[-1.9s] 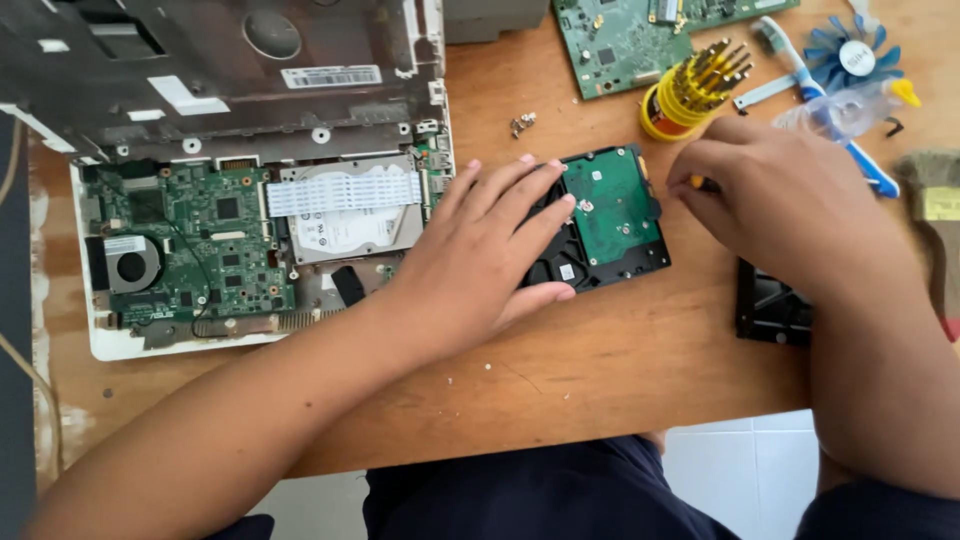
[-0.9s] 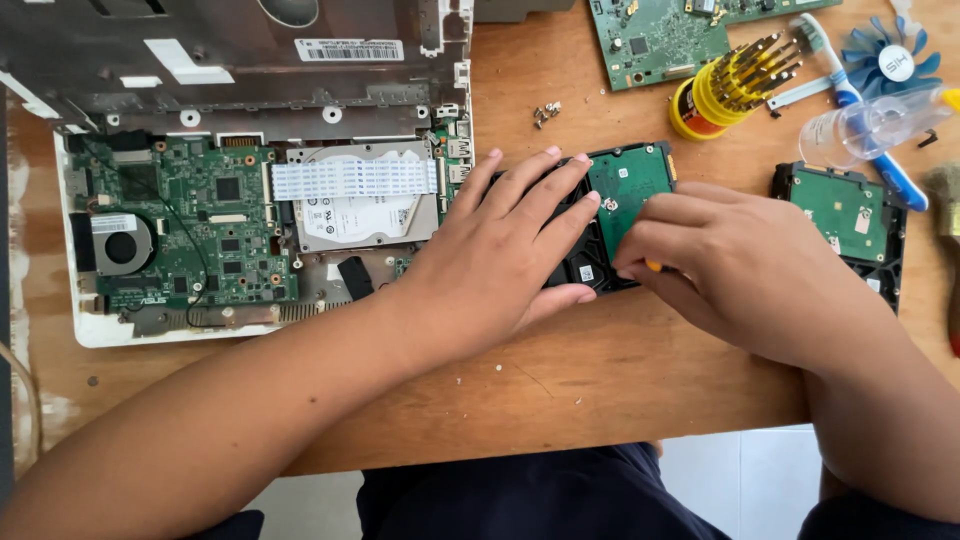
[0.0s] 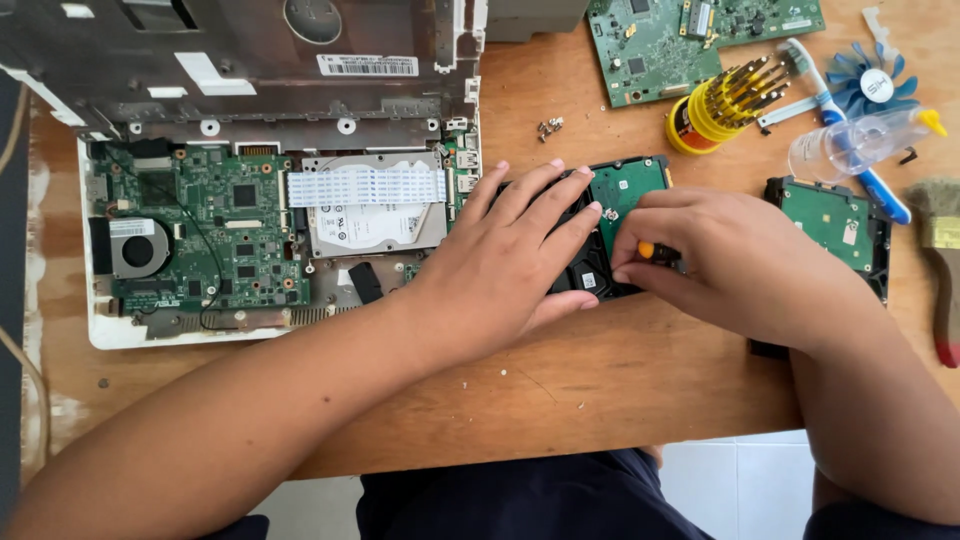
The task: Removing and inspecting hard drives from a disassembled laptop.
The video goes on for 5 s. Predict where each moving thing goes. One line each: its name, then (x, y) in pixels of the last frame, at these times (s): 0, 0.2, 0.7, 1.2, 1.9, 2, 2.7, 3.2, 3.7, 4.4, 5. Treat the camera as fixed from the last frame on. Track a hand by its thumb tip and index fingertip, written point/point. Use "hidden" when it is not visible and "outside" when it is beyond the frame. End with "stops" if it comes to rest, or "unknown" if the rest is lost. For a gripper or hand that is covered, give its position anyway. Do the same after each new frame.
black and orange screwdriver: (660, 252) (663, 246) (736, 202) hidden hidden hidden hidden hidden hidden hidden hidden
left hand: (592, 297)/(591, 205) (592, 297)/(592, 204) (591, 297)/(591, 204) (590, 299)/(591, 205) (590, 298)/(593, 207) (589, 298)/(593, 210) (589, 300)/(594, 211) (605, 280)/(610, 275) (596, 268)/(592, 266) (607, 282)/(633, 232) (589, 270)/(616, 205)
right hand: (636, 278)/(635, 270) (636, 276)/(635, 268) (720, 228)/(675, 166) (626, 267)/(622, 254) (640, 276)/(622, 265) (647, 268)/(638, 260) (651, 264)/(648, 251) (633, 265)/(640, 268) (626, 258)/(631, 257) (649, 230)/(654, 220) (639, 278)/(633, 263)

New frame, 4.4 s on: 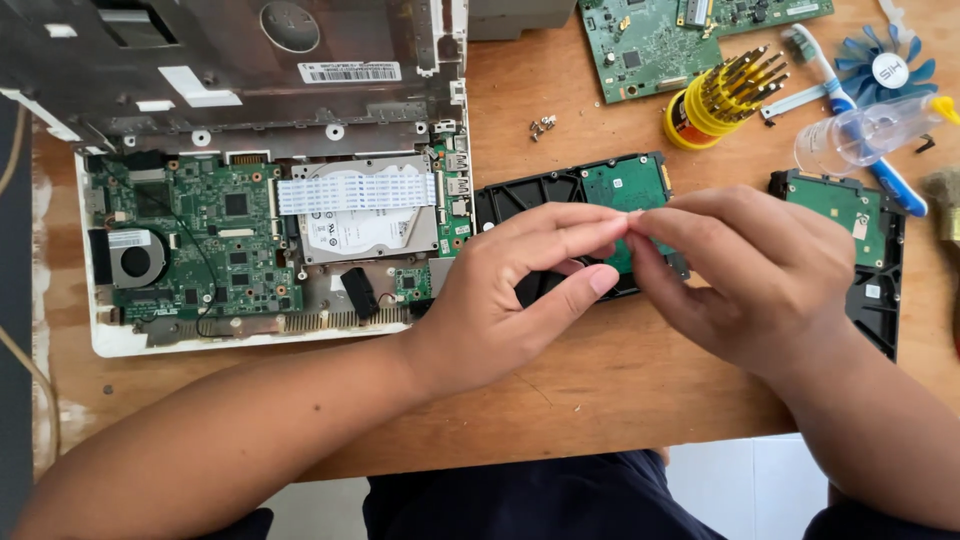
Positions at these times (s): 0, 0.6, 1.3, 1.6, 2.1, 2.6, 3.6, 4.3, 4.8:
left hand: (597, 282)/(625, 229) (581, 268)/(606, 201) (583, 280)/(603, 212) (583, 283)/(603, 214) (584, 282)/(604, 216) (583, 282)/(604, 216) (586, 284)/(607, 218) (611, 297)/(632, 204) (689, 276)/(684, 216)
right hand: (644, 226)/(648, 216) (638, 274)/(631, 259) (625, 278)/(624, 271) (631, 281)/(624, 268) (711, 266)/(647, 207) (651, 254)/(669, 180) (654, 259)/(672, 190) (687, 261)/(694, 204) (689, 251)/(701, 181)

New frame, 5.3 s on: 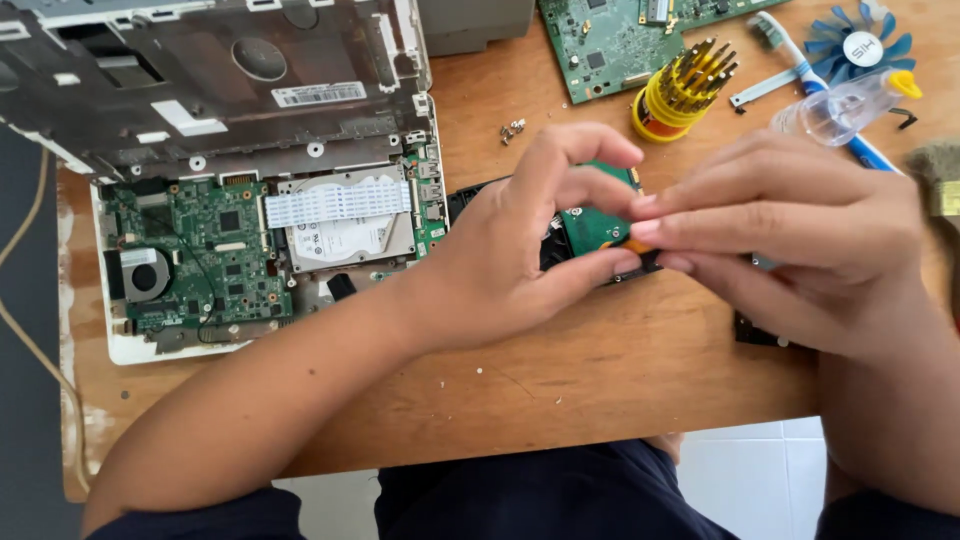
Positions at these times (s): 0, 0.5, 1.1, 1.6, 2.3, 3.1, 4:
3.5-inch hard drive with silver lid and green circuit board: (552, 228) (552, 228) (552, 228) (552, 228) (552, 228) (552, 228) (631, 223)
black and orange screwdriver: (636, 241) (632, 258) (630, 248) (642, 255) (635, 246) (635, 232) (830, 179)
left hand: (624, 266)/(619, 155) (638, 295)/(642, 149) (623, 275)/(637, 121) (641, 282)/(651, 142) (628, 275)/(644, 136) (617, 265)/(635, 120) (589, 248)/(639, 179)
right hand: (658, 265)/(651, 234) (617, 282)/(650, 236) (660, 269)/(651, 235) (646, 285)/(681, 225) (661, 281)/(650, 222) (632, 275)/(634, 195) (722, 236)/(708, 113)

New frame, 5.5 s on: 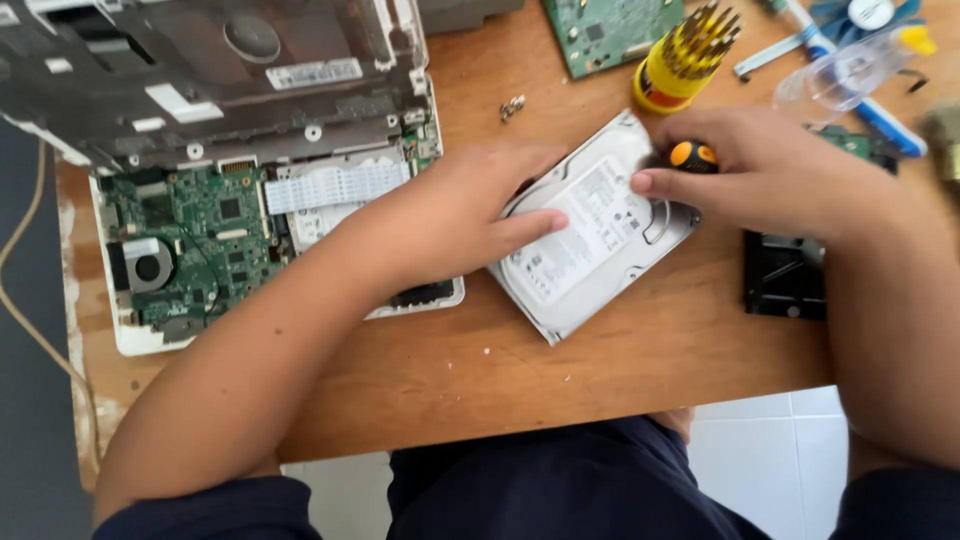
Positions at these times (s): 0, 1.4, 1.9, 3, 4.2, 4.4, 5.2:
3.5-inch hard drive with silver lid and green circuit board: (594, 226) (571, 230) stops
black and orange screwdriver: (691, 158) (738, 115) (736, 111) (740, 104) (804, 79) (919, 131) (780, 255)
left hand: (546, 221)/(568, 160) (498, 87)/(514, 65) (512, 80)/(509, 84) (678, 268)/(675, 266) (672, 276)/(670, 273) (672, 268)/(677, 269) (660, 278)/(666, 272)
right hand: (647, 183)/(672, 179) (686, 126)/(694, 98) (682, 122)/(695, 88) (683, 119)/(696, 90) (769, 113)/(731, 31) (907, 138)/(885, 28) (783, 256)/(775, 197)

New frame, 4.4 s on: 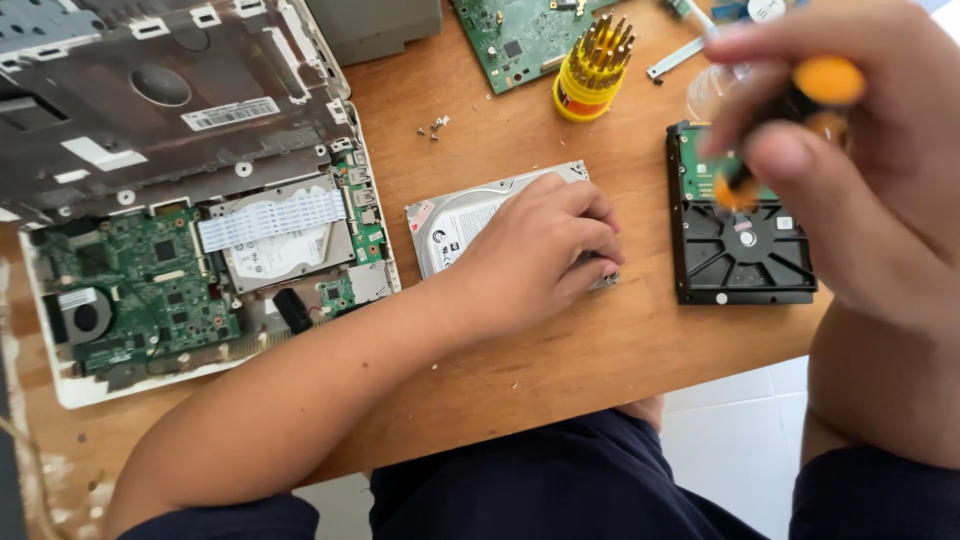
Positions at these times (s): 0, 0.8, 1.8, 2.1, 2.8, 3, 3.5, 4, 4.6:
black and orange screwdriver: (780, 127) (694, 248) (653, 259) (654, 257) (654, 259) (654, 260) (655, 258) (651, 261) (662, 270)
left hand: (605, 268)/(610, 267) (595, 278)/(600, 272) (592, 283)/(610, 253) (592, 283)/(613, 252) (590, 283)/(610, 267) (589, 282)/(610, 265) (592, 286)/(609, 267) (597, 291)/(611, 266) (640, 288)/(631, 242)
right hand: (768, 135)/(739, 34) (695, 249)/(685, 193) (637, 262)/(627, 213) (637, 262)/(626, 213) (636, 261)/(629, 215) (635, 259)/(631, 216) (635, 260)/(632, 217) (631, 261)/(632, 223) (624, 298)/(638, 233)

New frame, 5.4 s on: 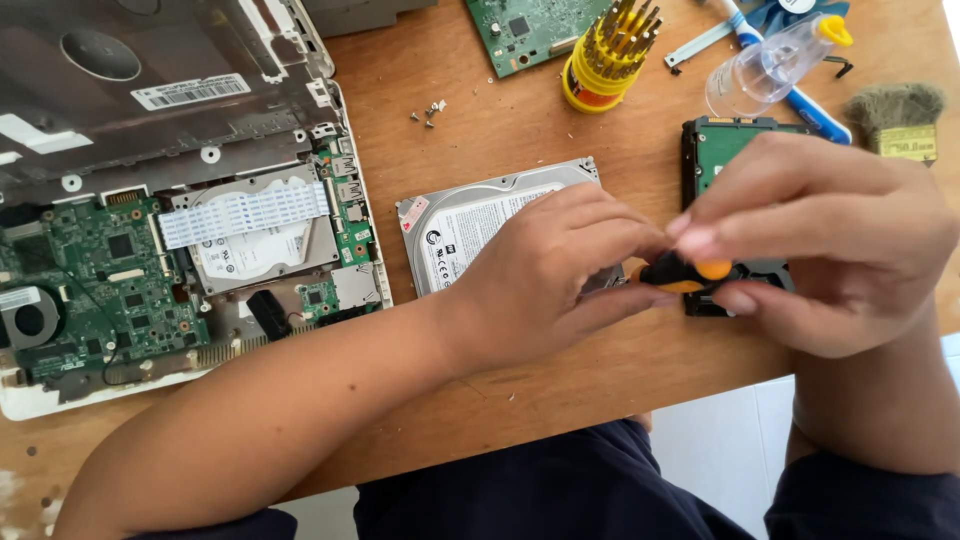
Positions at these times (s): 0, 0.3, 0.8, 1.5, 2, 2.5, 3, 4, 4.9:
black and orange screwdriver: (679, 273) (685, 280) (687, 275) (696, 280) (700, 271) (695, 279) (689, 270) (685, 270) (677, 257)
left hand: (657, 303)/(661, 257) (666, 307)/(668, 259) (654, 292)/(664, 260) (669, 302)/(671, 267) (660, 293)/(671, 257) (671, 302)/(682, 254) (673, 300)/(677, 240) (672, 296)/(678, 240) (663, 289)/(678, 231)
right hand: (707, 293)/(700, 245) (690, 307)/(716, 257) (721, 294)/(715, 257) (696, 333)/(739, 262) (700, 329)/(734, 254) (698, 330)/(723, 269) (685, 320)/(705, 252) (685, 310)/(700, 255) (707, 304)/(690, 223)

